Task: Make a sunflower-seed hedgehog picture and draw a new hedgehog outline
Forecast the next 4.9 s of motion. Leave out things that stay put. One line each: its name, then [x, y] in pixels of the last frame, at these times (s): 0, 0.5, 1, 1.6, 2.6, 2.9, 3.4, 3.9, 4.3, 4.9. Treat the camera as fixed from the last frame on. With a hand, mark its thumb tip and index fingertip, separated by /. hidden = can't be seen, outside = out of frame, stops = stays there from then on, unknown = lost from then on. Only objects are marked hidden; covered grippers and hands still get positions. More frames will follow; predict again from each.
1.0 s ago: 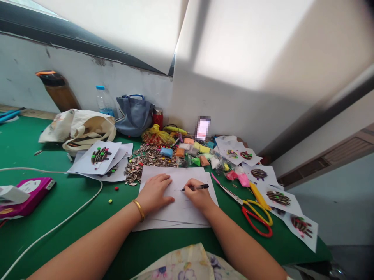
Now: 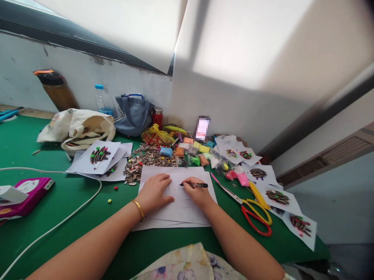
black pen: [195, 185] [194, 185] [194, 185] [195, 184] [197, 185] [197, 185] [194, 184] [194, 184] [197, 181] [203, 180]
right hand: [185, 184]/[182, 184] [185, 183]/[181, 183] [185, 183]/[181, 183] [187, 183]/[183, 183] [188, 185]/[184, 187] [188, 186]/[185, 188] [185, 183]/[181, 183] [185, 182]/[181, 182] [189, 179]/[185, 178] [196, 179]/[194, 180]

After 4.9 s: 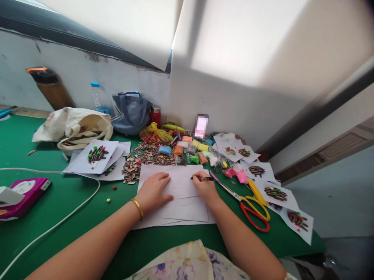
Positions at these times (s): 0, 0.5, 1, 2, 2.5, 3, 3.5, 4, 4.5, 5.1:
black pen: [202, 178] [206, 180] [204, 184] [200, 185] [205, 182] [208, 181] [198, 186] [193, 186] [194, 185] [192, 188]
right hand: [195, 177]/[193, 178] [199, 181]/[197, 183] [194, 183]/[192, 183] [190, 186]/[189, 188] [197, 184]/[197, 186] [201, 182]/[200, 185] [189, 183]/[187, 184] [185, 185]/[183, 185] [185, 184]/[183, 185] [182, 188]/[181, 189]

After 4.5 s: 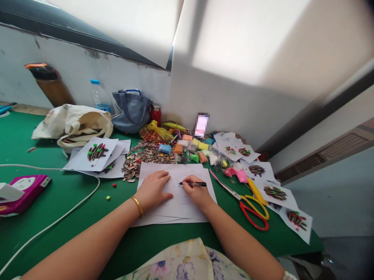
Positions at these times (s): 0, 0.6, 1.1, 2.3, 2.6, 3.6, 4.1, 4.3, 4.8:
black pen: [193, 184] [191, 186] [191, 185] [205, 185] [201, 188] stops
right hand: [185, 183]/[183, 184] [182, 186]/[180, 187] [182, 186]/[181, 187] [196, 182]/[195, 182] [192, 186]/[190, 188] stops

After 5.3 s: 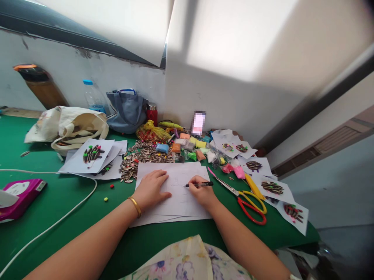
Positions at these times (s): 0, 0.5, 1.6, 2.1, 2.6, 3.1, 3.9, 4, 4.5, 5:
black pen: [199, 184] [199, 184] [202, 183] [202, 183] [202, 183] [203, 182] [204, 181] [204, 181] [206, 181] [208, 173]
right hand: [190, 184]/[190, 186] [190, 184]/[190, 186] [194, 182]/[193, 185] [194, 182]/[193, 185] [194, 184]/[193, 186] [195, 183]/[193, 185] [195, 182]/[194, 184] [195, 182]/[194, 184] [197, 180]/[196, 183] [201, 170]/[199, 168]

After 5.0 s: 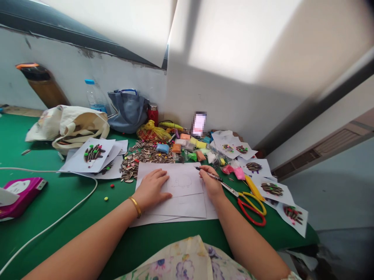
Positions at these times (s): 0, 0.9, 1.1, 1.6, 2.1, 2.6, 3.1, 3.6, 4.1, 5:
black pen: [209, 173] [204, 174] [204, 174] [206, 173] [203, 175] [194, 179] stops
right hand: [201, 170]/[200, 168] [195, 170]/[194, 169] [196, 170]/[194, 168] [198, 170]/[197, 166] [195, 171]/[194, 167] [187, 178]/[183, 178] stops

